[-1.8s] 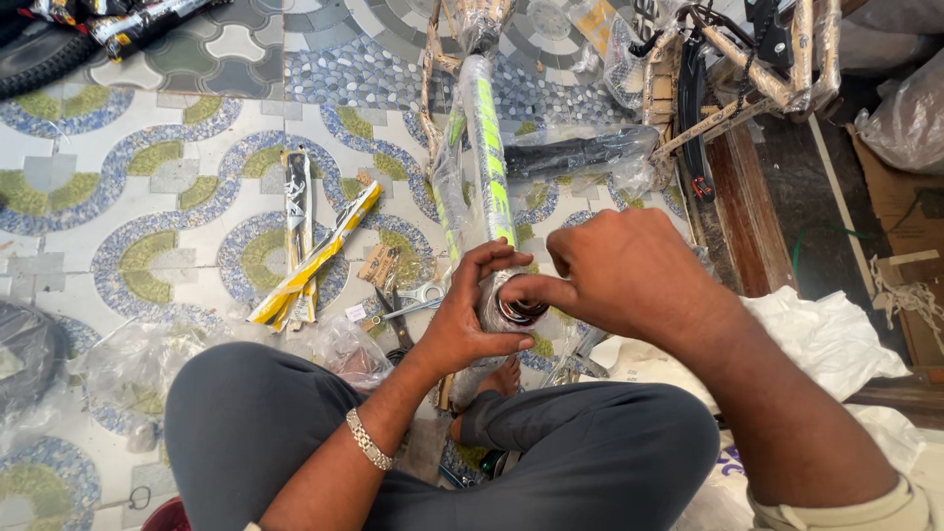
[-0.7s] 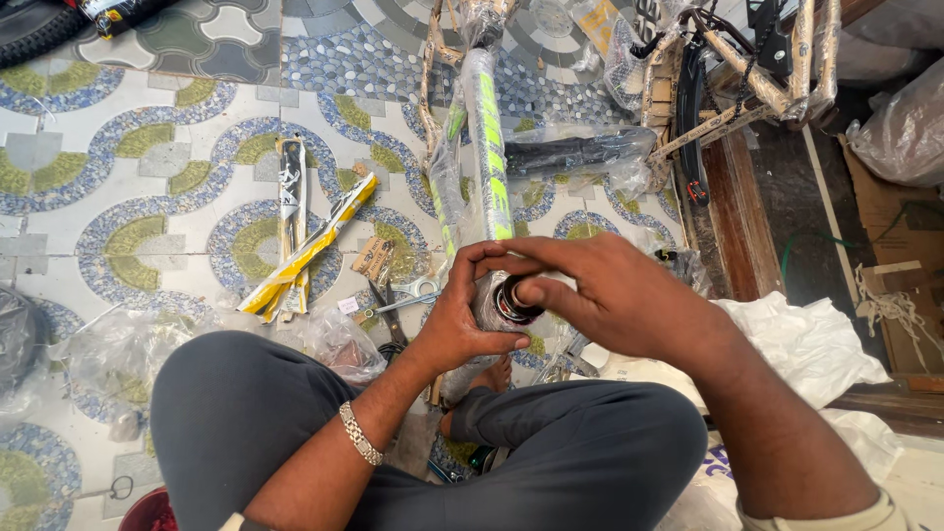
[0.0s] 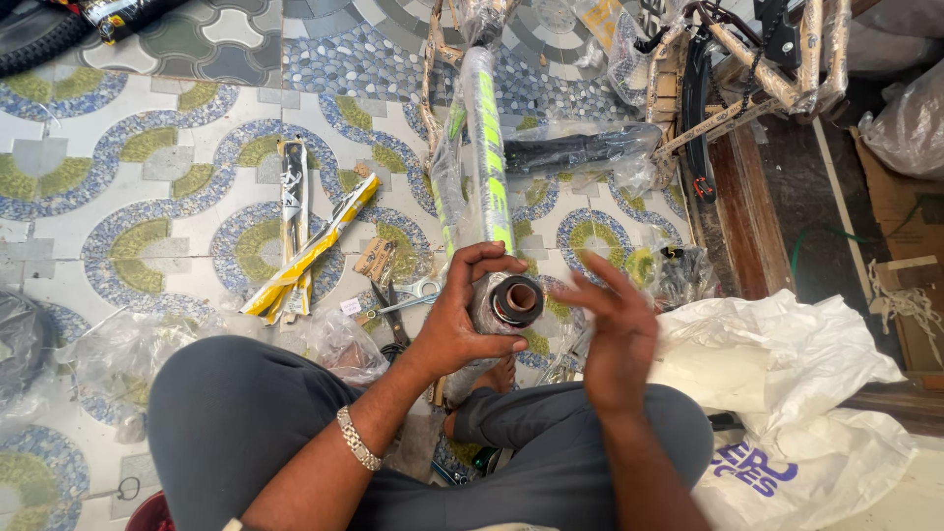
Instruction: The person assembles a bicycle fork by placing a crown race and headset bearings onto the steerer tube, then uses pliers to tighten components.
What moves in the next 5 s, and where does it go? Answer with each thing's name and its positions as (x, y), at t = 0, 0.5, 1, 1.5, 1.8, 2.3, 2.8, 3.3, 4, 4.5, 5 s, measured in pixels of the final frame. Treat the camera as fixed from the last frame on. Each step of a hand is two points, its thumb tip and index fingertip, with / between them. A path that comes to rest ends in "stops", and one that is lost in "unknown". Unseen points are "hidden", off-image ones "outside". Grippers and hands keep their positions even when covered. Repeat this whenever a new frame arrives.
bicycle fork with steel steerer tube: (521, 298) (508, 298) (503, 301) stops
black threaded headset ring: (516, 302) (504, 302) (499, 303) (500, 308) stops
left hand: (529, 347)/(499, 245) (502, 354)/(485, 243) (500, 336)/(478, 241) (487, 341)/(474, 244) (489, 347)/(474, 246) (485, 351)/(469, 249) (487, 353)/(473, 249) (489, 352)/(474, 248) (488, 353)/(476, 247) (489, 354)/(476, 248) (507, 354)/(480, 250)
right hand: (620, 310)/(570, 260) (618, 337)/(575, 276) (601, 325)/(552, 269) (587, 322)/(539, 271) (606, 331)/(551, 283) (587, 333)/(534, 272) (595, 321)/(541, 264) (623, 335)/(557, 289) (593, 337)/(544, 273) (611, 330)/(553, 272) (652, 342)/(595, 291)

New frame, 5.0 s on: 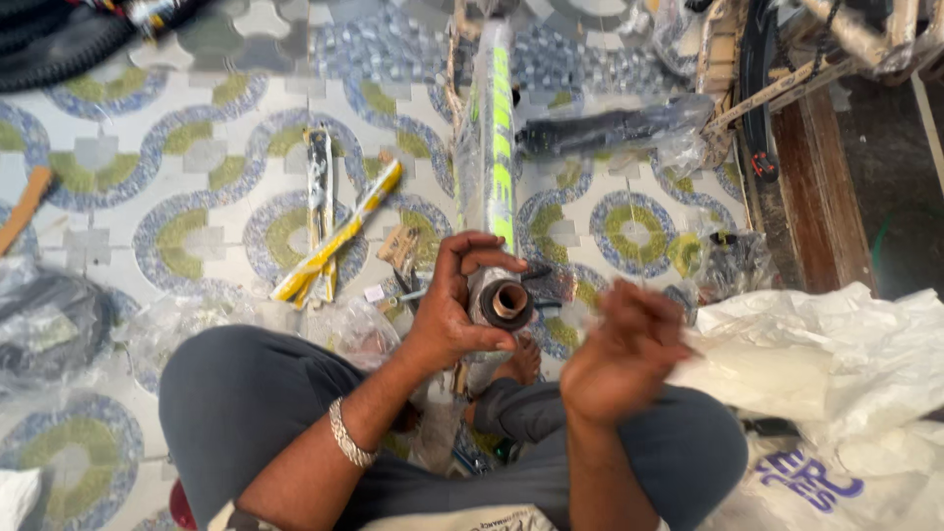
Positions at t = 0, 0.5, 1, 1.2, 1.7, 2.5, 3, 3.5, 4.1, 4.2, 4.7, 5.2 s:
bicycle fork with steel steerer tube: (510, 298) (512, 297) (511, 296) (510, 295) (510, 291) (502, 273) (494, 278) (497, 286) (501, 287) stops
left hand: (512, 349)/(491, 238) (519, 348)/(493, 243) (518, 345)/(489, 235) (514, 344)/(460, 214) (515, 362)/(467, 229) (507, 346)/(477, 333) (497, 350)/(471, 330) (494, 355)/(470, 332) (496, 357)/(470, 339) (495, 358)/(470, 336) (503, 351)/(479, 303) (502, 356)/(478, 325)
right hand: (674, 343)/(614, 283) (622, 349)/(590, 280) (564, 311)/(549, 259) (484, 337)/(471, 281) (474, 318)/(487, 273) (466, 299)/(472, 275) (461, 292)/(472, 279) (459, 311)/(477, 273) (459, 320)/(491, 258) (456, 319)/(501, 241) (456, 301)/(484, 275) (460, 291)/(486, 277)

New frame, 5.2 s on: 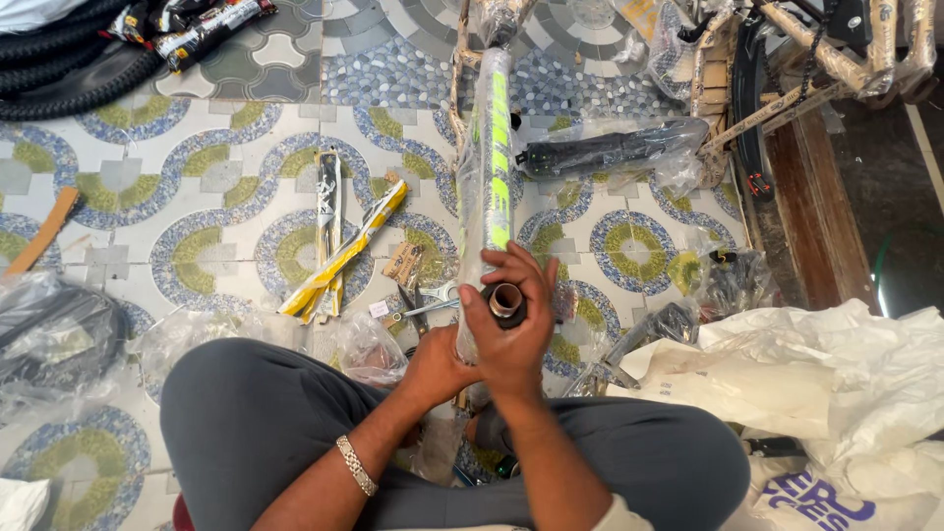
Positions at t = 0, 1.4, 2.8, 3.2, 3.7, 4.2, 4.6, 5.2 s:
left hand: (502, 366)/(479, 337) (506, 359)/(476, 315) (499, 361)/(455, 273) stops

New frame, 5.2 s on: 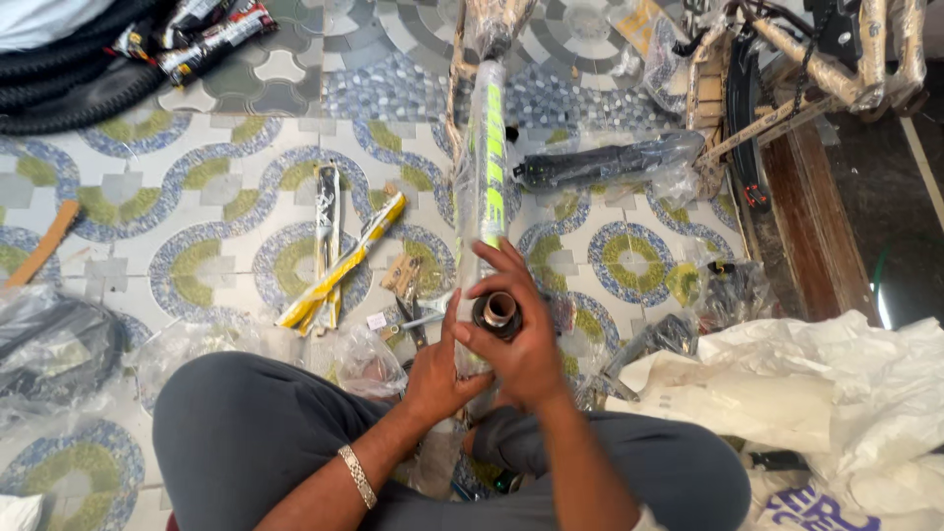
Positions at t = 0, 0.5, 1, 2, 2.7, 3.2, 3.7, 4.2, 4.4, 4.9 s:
plastic-wrapped bicycle frame with neon lettering: (491, 168) (494, 170) (489, 173) (485, 214) (464, 237) (430, 281) (491, 268) (500, 230) (502, 205) (490, 302)
bicycle fork with steel steerer tube: (500, 307) (508, 314) (496, 319) (497, 320) hidden hidden hidden (484, 367) (478, 362) (462, 362)
black threaded headset ring: (497, 316) (504, 321) (496, 321) (495, 322) hidden hidden hidden (455, 244) (474, 236) (509, 242)
left hand: (499, 370)/(452, 282) (494, 371)/(453, 288) (502, 374)/(452, 286) (500, 379)/(454, 284) (446, 351)/(426, 316) (413, 338)/(398, 314) (436, 329)/(421, 298) (486, 287)/(477, 250) (505, 277)/(497, 240) (539, 277)/(528, 225)
right hand: (457, 324)/(473, 300) (468, 307)/(486, 301) (462, 314)/(469, 316) (460, 319)/(466, 316) (418, 323)/(439, 309) (677, 494)/(675, 488) (522, 520)/(539, 502) outside/(575, 513) outside outside

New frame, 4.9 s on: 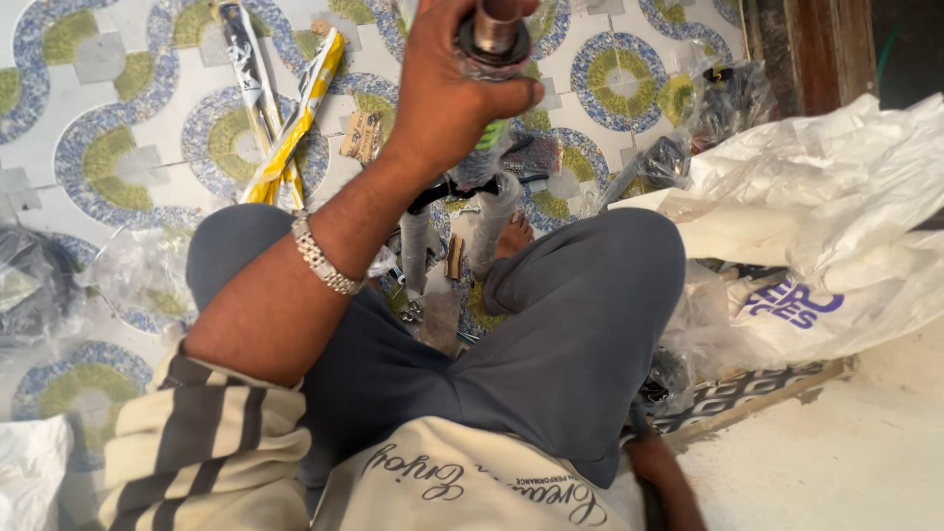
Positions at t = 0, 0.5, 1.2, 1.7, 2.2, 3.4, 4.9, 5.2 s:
plastic-wrapped bicycle frame with neon lettering: (479, 136) (487, 131) outside outside outside (446, 167) outside outside
bicycle fork with steel steerer tube: (457, 214) (459, 209) (455, 207) (459, 206) (465, 208) (425, 232) (468, 134) (474, 131)
black threaded headset ring: (494, 44) (493, 41) (497, 47) (497, 33) (496, 41) (450, 93) (463, 146) (444, 133)
hammer with black grip: (645, 450) (766, 318) (494, 313) (497, 309) (493, 315) (519, 306) (468, 240) (468, 240)
left hand: (537, 91)/(518, 11) (528, 92)/(521, 1) (517, 92)/(516, 9) (513, 87)/(515, 1) (516, 96)/(511, 7) (471, 158)/(475, 91) (480, 188)/(473, 125) (477, 204)/(438, 82)
right hand: (612, 405)/(611, 428) (765, 341)/(723, 317) (475, 301)/(475, 291) (480, 311)/(478, 304) (489, 319)/(486, 296) (500, 274)/(501, 281) (550, 101)/(578, 63) (414, 167)/(384, 121)

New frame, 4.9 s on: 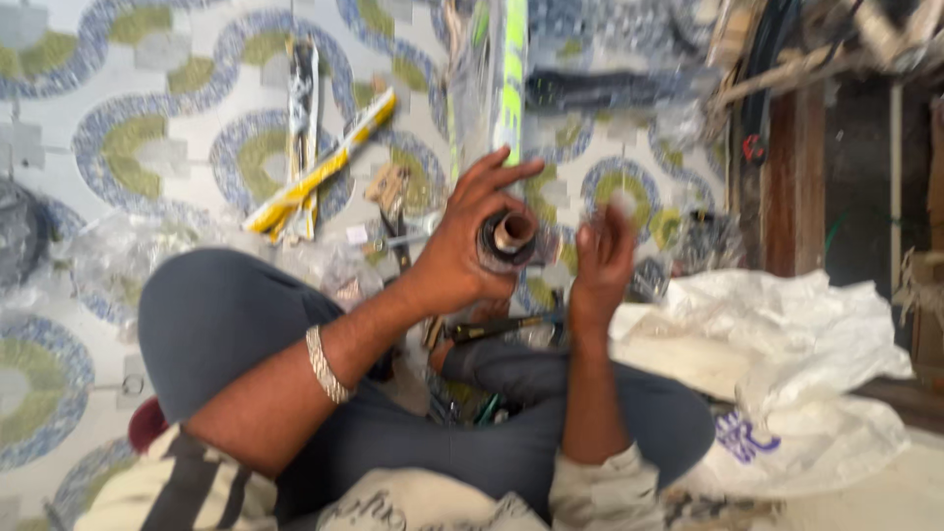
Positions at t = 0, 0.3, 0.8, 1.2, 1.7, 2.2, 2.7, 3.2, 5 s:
plastic-wrapped bicycle frame with neon lettering: (509, 74) (509, 43) (525, 59) (525, 57) (527, 58) (527, 51) (529, 46) (530, 82) (528, 114)
bicycle fork with steel steerer tube: (515, 230) (521, 228) (536, 234) (538, 235) (538, 235) (538, 234) (531, 235) (501, 236) (511, 214)
black threaded headset ring: (507, 239) (512, 236) (529, 244) (528, 244) (529, 245) (528, 242) (525, 243) (507, 241) (506, 224)
left hand: (511, 277)/(523, 225) (504, 289)/(504, 183) (519, 296)/(515, 205) (516, 298)/(512, 209) (506, 298)/(513, 208) (512, 296)/(513, 205) (516, 300)/(470, 188) (494, 278)/(446, 196) unknown
right hand: (584, 218)/(611, 193) (482, 259)/(459, 208) (483, 233)/(505, 206) (486, 231)/(501, 214) (497, 257)/(509, 213) (489, 232)/(501, 221) (490, 242)/(497, 233) (474, 232)/(494, 193) (546, 224)/(581, 179)

